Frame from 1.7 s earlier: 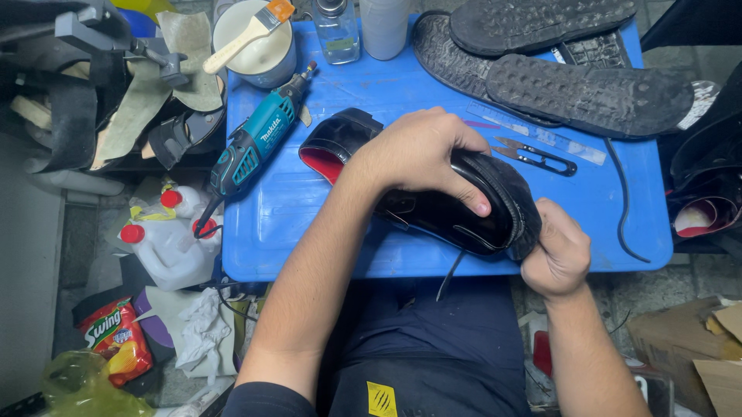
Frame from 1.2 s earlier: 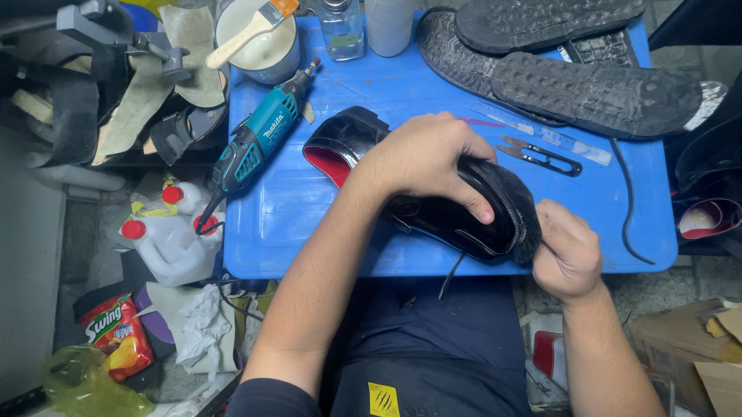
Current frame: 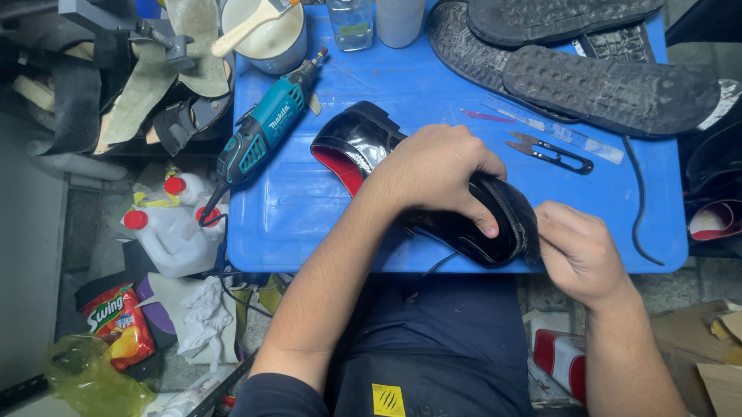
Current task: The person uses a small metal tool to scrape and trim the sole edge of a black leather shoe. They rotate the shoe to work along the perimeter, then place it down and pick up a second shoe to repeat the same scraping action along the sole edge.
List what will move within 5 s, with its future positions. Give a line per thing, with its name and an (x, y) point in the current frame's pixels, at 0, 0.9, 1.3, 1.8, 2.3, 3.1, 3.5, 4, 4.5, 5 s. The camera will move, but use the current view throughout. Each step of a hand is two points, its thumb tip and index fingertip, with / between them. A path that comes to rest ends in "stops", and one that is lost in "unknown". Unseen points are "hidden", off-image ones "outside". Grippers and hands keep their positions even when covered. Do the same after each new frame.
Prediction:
black leather shoe with red lining: (427, 195) (420, 181) (402, 183) (402, 181) (412, 185) (423, 183) stops
left hand: (488, 239)/(491, 192) (471, 229)/(493, 179) (454, 255)/(419, 238) (458, 277)/(453, 256) (425, 136)/(423, 142) stops
right hand: (532, 232)/(517, 220) (520, 222)/(505, 207) (508, 225)/(496, 206) (512, 222)/(501, 203) (501, 240)/(487, 215) (508, 228)/(490, 211) (506, 222)/(485, 203) (493, 217)/(479, 193) (488, 206)/(474, 182) (483, 195)/(468, 170)

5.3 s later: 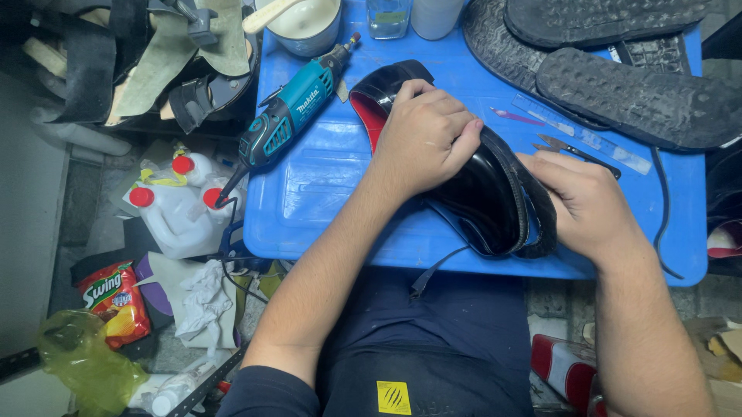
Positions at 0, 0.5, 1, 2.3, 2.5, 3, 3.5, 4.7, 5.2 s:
black leather shoe with red lining: (461, 169) (461, 169) (454, 162) (464, 198) (464, 198) (463, 197) (461, 196) (461, 198) (454, 198)
slim metal utility knife: hidden hidden hidden (531, 202) hidden hidden hidden (501, 175) (539, 177)
black rubber sole trimming strip: (547, 218) (546, 215) (549, 217) (551, 244) (553, 243) (552, 241) (551, 239) (532, 247) (558, 215)
left hand: (478, 127)/(469, 133) (478, 127)/(471, 131) (422, 89)/(414, 47) (449, 125)/(447, 107) (450, 125)/(448, 107) (449, 126)/(447, 107) (449, 125)/(447, 106) (449, 125)/(445, 105) (440, 126)/(440, 101)
right hand: (522, 185)/(510, 159) (515, 168)/(498, 148) (522, 181)/(508, 153) (525, 209)/(506, 190) (525, 205)/(505, 186) (518, 194)/(500, 176) (511, 186)/(491, 172) (503, 178)/(483, 166) (545, 144)/(531, 136)

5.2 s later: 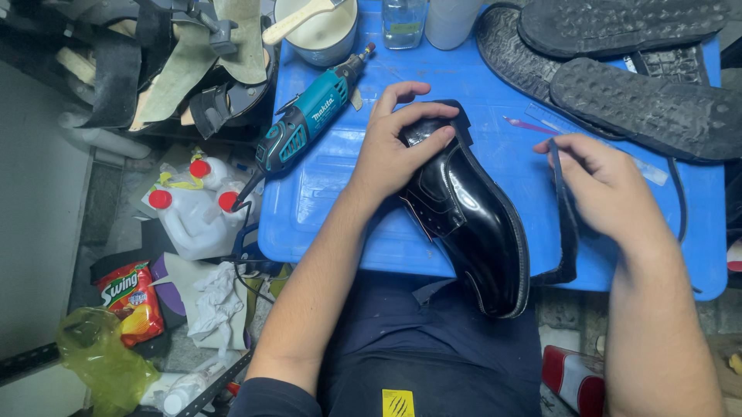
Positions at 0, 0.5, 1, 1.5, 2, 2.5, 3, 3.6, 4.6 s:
black leather shoe with red lining: (464, 208) (437, 210) (455, 200) (458, 211) (447, 170) (447, 174) (457, 200) (467, 191) (459, 174)
slim metal utility knife: (549, 189) (581, 191) (579, 246) (591, 254) (567, 239) (507, 247) (593, 182) (579, 166) (609, 181)
left hand: (450, 138)/(450, 114) (458, 244)/(469, 193) (482, 247)/(471, 171) (439, 217)/(406, 136) (431, 219)/(389, 192) (423, 222)/(374, 173) (376, 174)/(379, 182) (416, 258)/(404, 173) (346, 153)/(389, 170)
right hand: (553, 156)/(539, 149) (557, 200)/(563, 178) (525, 272)/(532, 219) (528, 256)/(542, 223) (522, 224)/(524, 203) (479, 233)/(475, 205) (529, 183)/(569, 154) (530, 163)/(568, 147) (585, 157)/(581, 146)

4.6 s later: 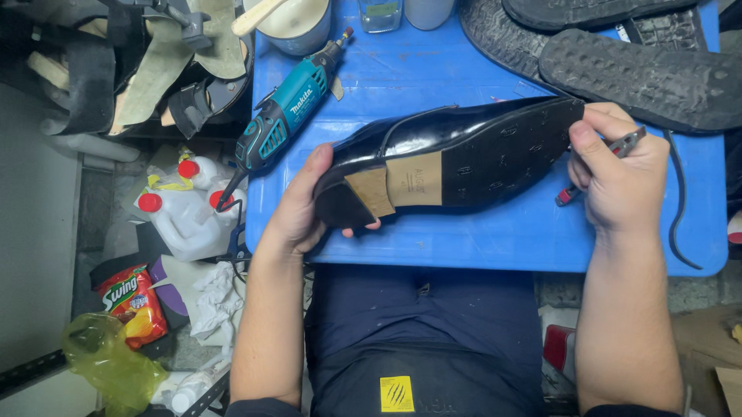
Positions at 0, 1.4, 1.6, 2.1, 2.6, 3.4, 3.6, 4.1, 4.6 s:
black leather shoe with red lining: (446, 160) (443, 149) (427, 138) (442, 155) (469, 162) (472, 189) (472, 183) (471, 192) (467, 196)
slim metal utility knife: (603, 162) (583, 158) (570, 144) (588, 177) stops
left hand: (324, 143)/(374, 158) (365, 199)/(339, 142) (370, 214)/(332, 160) (393, 246)/(352, 169) (354, 213)/(376, 187) (466, 173)/(445, 104) (442, 140)/(454, 87) (461, 231)/(445, 119) (454, 243)/(443, 129)
right hand: (580, 135)/(576, 123) (572, 163)/(593, 109) (566, 163)/(575, 121) (448, 159)/(498, 113) (500, 170)/(527, 119) (495, 193)/(470, 137) (485, 205)/(479, 130) (493, 224)/(490, 140) (501, 225)/(492, 145)

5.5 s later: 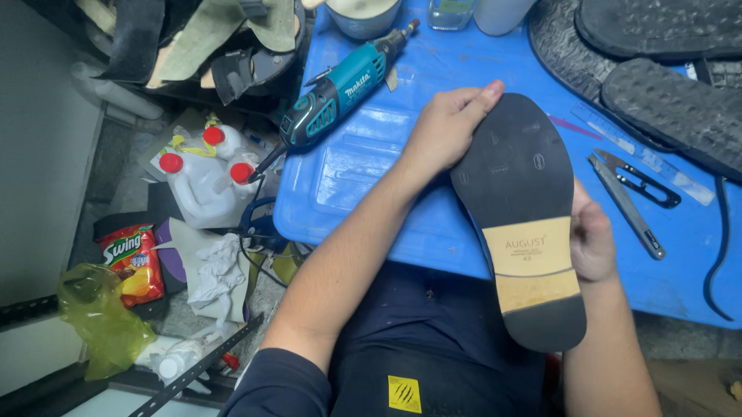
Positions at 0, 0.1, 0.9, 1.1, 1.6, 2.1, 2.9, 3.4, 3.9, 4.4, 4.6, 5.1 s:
black leather shoe with red lining: (518, 220) (520, 217) (485, 143) (504, 191) outside outside outside stops
black leather shoe with red lining and white insole: hidden hidden outside outside outside outside outside outside (560, 191) (511, 208) (509, 211) (497, 218)
left hand: (504, 80)/(511, 106) (497, 79)/(510, 102) (352, 100)/(411, 94) (391, 92)/(437, 116) (417, 104)/(458, 113) (472, 162)/(478, 151) (475, 192)/(482, 177) (504, 211)/(514, 193) (525, 178)/(543, 151) (471, 189)/(484, 156) (469, 192)/(478, 163) (446, 152)/(473, 160)
right hand: (588, 199)/(538, 170) (574, 205)/(542, 159) (578, 220)/(599, 157) (609, 238)/(611, 171) outside outside (719, 262)/(737, 280) outside (639, 270)/(600, 223) (592, 184)/(539, 146) (583, 189)/(527, 153) (570, 208)/(540, 158)

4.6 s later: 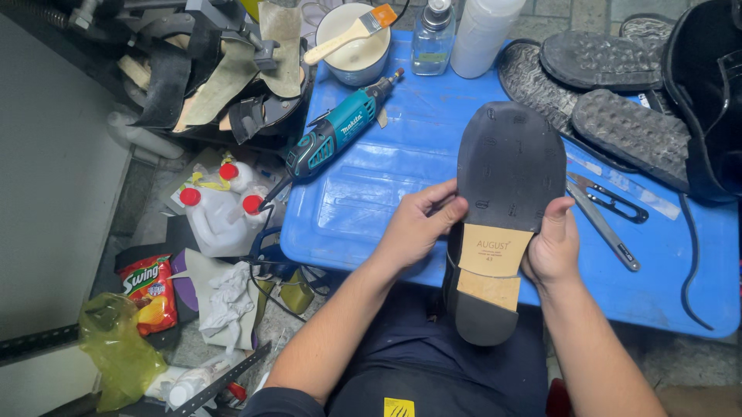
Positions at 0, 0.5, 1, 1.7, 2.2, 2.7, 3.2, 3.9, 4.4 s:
black leather shoe with red lining and white insole: (504, 220) (494, 226) (480, 220) (476, 193) (472, 193) (486, 196) (526, 154) stops
left hand: (466, 203)/(474, 179) (445, 169)/(469, 176) (432, 154)/(455, 148) (438, 172)/(420, 138) (475, 170)/(444, 115) (477, 193)/(462, 153) (359, 161)/(375, 114) (208, 290)/(228, 236) (232, 288)/(246, 230)
right hand: (569, 196)/(518, 170) (559, 214)/(531, 173) (567, 224)/(511, 170) (499, 266)/(519, 202) (585, 209)/(587, 205) (581, 234)/(585, 225) (732, 274)/outside unknown

